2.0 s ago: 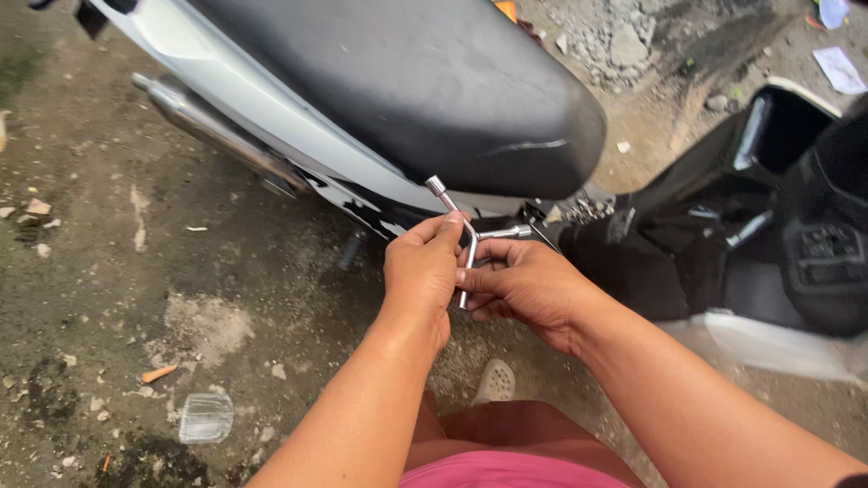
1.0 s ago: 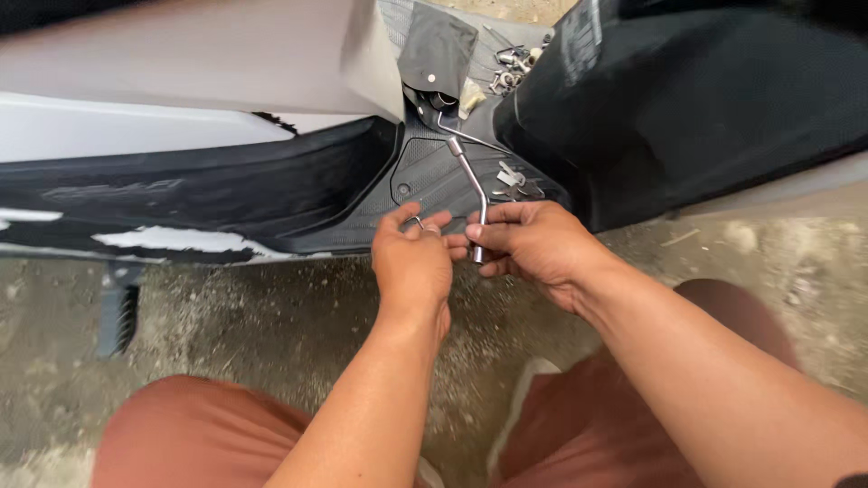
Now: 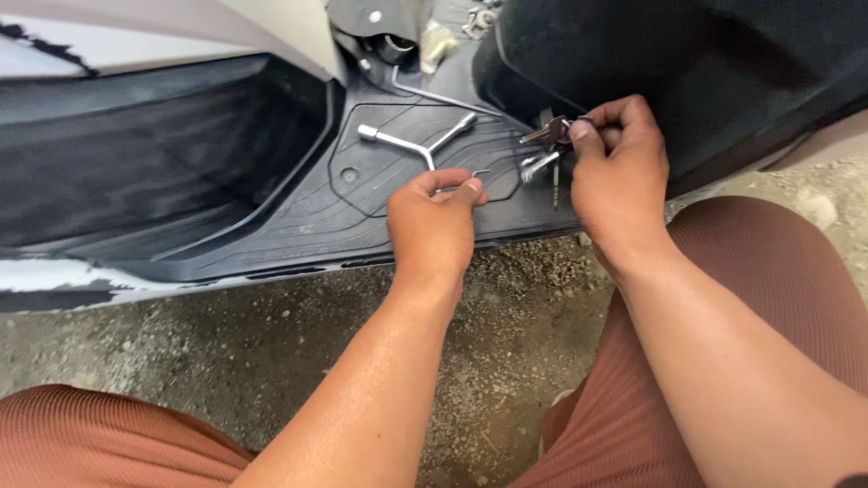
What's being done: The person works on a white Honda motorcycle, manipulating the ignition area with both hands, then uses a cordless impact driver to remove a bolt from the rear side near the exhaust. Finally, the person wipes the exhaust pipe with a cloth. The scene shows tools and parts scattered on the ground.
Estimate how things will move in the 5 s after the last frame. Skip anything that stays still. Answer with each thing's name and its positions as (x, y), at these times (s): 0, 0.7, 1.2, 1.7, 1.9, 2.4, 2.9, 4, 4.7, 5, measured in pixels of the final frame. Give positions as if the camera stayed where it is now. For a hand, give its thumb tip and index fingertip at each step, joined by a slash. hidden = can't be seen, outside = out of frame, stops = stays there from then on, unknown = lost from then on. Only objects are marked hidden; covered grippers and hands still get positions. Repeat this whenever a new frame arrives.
bunch of keys: (553, 141) (575, 170) (630, 175) stops
small hex key: (480, 172) (501, 167) (524, 172) (543, 176) hidden hidden hidden hidden hidden hidden
long L-shaped metal wrench: (442, 98) (442, 98) (442, 98) (515, 121) (513, 126) (463, 126) hidden hidden hidden hidden
left hand: (478, 182)/(470, 175) (450, 162)/(456, 141) (483, 216)/(464, 158) (492, 223)/(468, 163) (489, 228)/(466, 169) (437, 222)/(416, 188) outside/(43, 428) unknown
right hand: (575, 125)/(584, 125) (548, 165)/(547, 147) (511, 144)/(508, 93) (549, 140)/(546, 125) (531, 157)/(531, 129) (468, 201)/(459, 169) outside unknown

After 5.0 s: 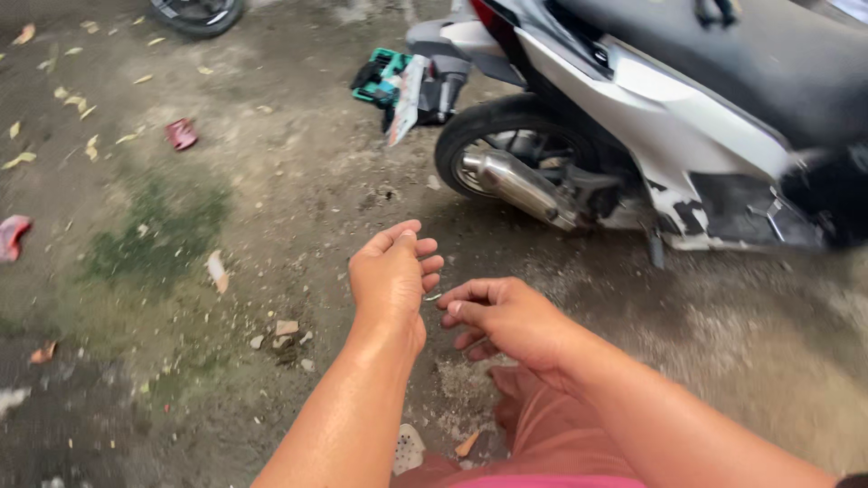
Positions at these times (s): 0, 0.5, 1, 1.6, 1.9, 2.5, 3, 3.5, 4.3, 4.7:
small hex key: hidden hidden hidden hidden hidden hidden outside outside (360, 19) hidden
left hand: (407, 233)/(418, 223) (397, 228)/(412, 221) (391, 229)/(408, 221) (383, 205)/(392, 201) (366, 168)/(388, 176) (356, 47)/(367, 53) outside outside outside outside/(365, 8)
right hand: (457, 305)/(443, 306) (463, 248)/(449, 276) (457, 253)/(444, 271) (469, 237)/(466, 236) (458, 179)/(449, 194) (397, 22)/(392, 38) outside outside (370, 10)/(370, 17) (379, 65)/(396, 76)

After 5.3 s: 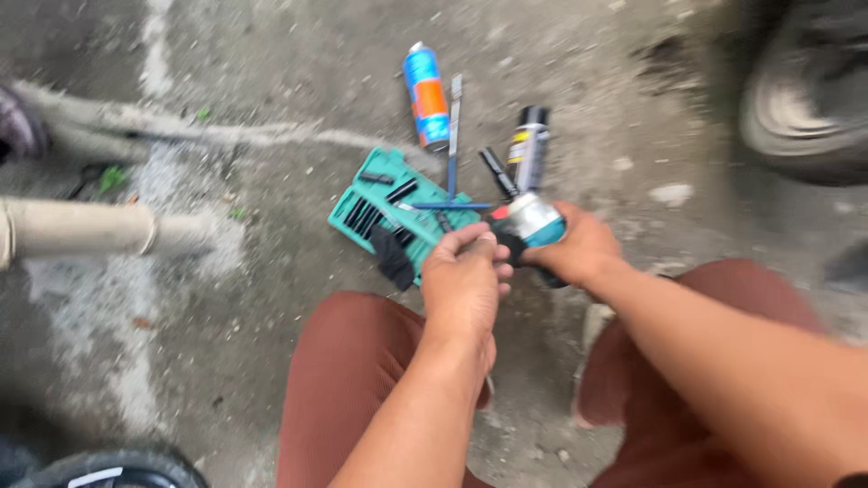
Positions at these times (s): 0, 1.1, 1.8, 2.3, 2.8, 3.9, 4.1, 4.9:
teal cordless impact driver: (537, 225) (563, 470) hidden hidden hidden hidden outside outside
right hand: (528, 260)/(545, 220) outside unknown

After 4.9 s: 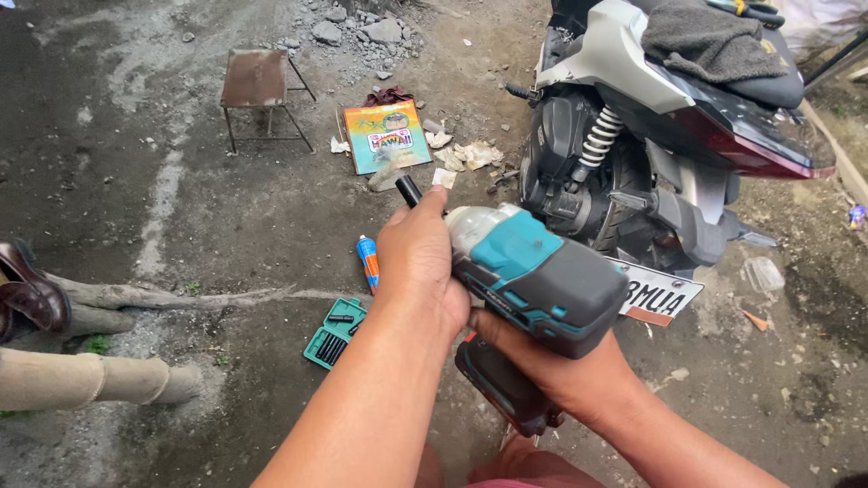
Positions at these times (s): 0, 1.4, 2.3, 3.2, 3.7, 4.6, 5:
teal cordless impact driver: (532, 282) (561, 288) (545, 302) (571, 291) (582, 294) (476, 266) (460, 267)
black deep socket: (411, 194) (387, 235) (391, 237) (428, 271) (458, 295) (411, 283) (412, 287)
left hand: (434, 187)/(447, 190) (401, 225)/(405, 234) (404, 227)/(410, 236) (428, 259)/(432, 262) (450, 281)/(460, 290) (412, 283)/(418, 290) (422, 290)/(425, 295)
right hand: (483, 322)/(493, 279) (507, 317)/(516, 292) (505, 337)/(516, 306) (514, 320)/(522, 296) (532, 305)/(525, 305) (453, 274)/(451, 277) (439, 279)/(443, 279)

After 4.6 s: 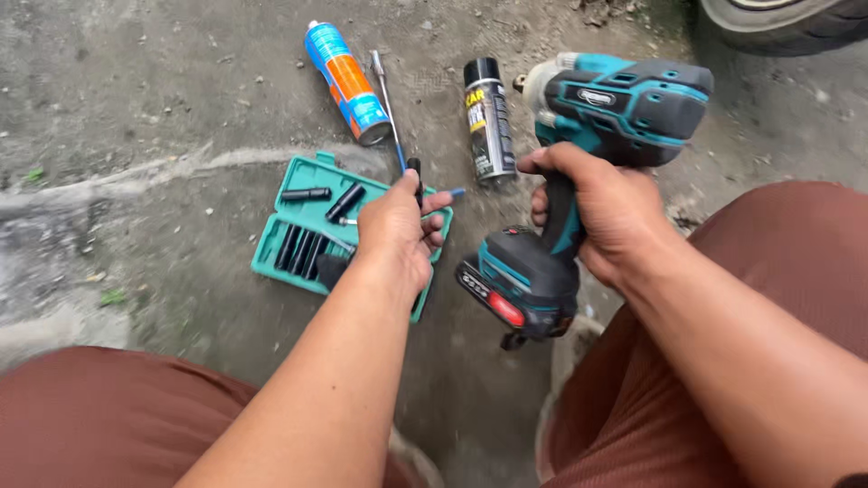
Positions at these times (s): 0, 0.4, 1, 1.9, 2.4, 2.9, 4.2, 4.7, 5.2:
teal cordless impact driver: (604, 129) (524, 136) (522, 139) (522, 142) (520, 142) (519, 140) (525, 136) (537, 130) (510, 131)
black deep socket: (415, 182) (403, 181) (396, 188) (387, 196) (398, 186) (398, 186) (398, 186) (398, 186) hidden
black deep socket: hidden (426, 193) (426, 193) (426, 193) (426, 193) (426, 193) (426, 193) (426, 193) (429, 167)
black cloth: (331, 271) (331, 271) (331, 271) (331, 271) (331, 271) (331, 271) (331, 271) (359, 232) (371, 204)
left hand: (413, 180)/(426, 193) (420, 186)/(426, 194) (404, 190)/(414, 204) (404, 223)/(387, 214) (408, 220)/(381, 214) (424, 219)/(412, 207) (418, 246)/(411, 246) (393, 210)/(388, 200) (409, 190)/(402, 174)
right hand: (537, 155)/(525, 163) (475, 166)/(481, 165) (476, 165)/(478, 168) (473, 170)/(476, 171) (472, 170)/(476, 171) (473, 167)/(476, 168) (477, 163)/(481, 164) (485, 156)/(489, 157) (467, 163)/(471, 159)

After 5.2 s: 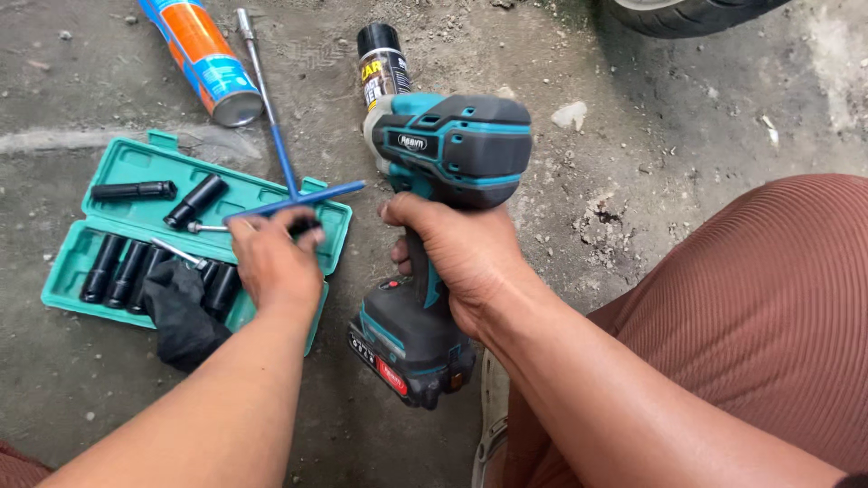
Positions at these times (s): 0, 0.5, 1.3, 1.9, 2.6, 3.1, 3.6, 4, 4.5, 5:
teal cordless impact driver: (448, 163) (457, 162) (429, 163) (379, 173) (400, 163) (368, 208) (379, 202) (410, 210) (458, 183) (462, 171)
black deep socket: (301, 224) (320, 220) (303, 163) (264, 156) (268, 140) (266, 159) (284, 169) (308, 167) (309, 210) (309, 240)
left hand: (317, 235)/(308, 214) (305, 187)/(313, 193) (279, 138)/(296, 139) (249, 125)/(256, 128) (230, 85)/(207, 79) (266, 88)/(274, 110) (261, 107)/(271, 124) (296, 116)/(315, 137) (318, 178)/(316, 180) (325, 263)/(304, 243)
right hand: (386, 208)/(393, 201) (390, 201)/(396, 197) (372, 218)/(372, 210) (325, 238)/(341, 223) (345, 228)/(344, 223) (362, 269)/(382, 185) (379, 252)/(411, 169) (400, 265)/(427, 190) (430, 208)/(464, 165) (434, 204)/(485, 99)

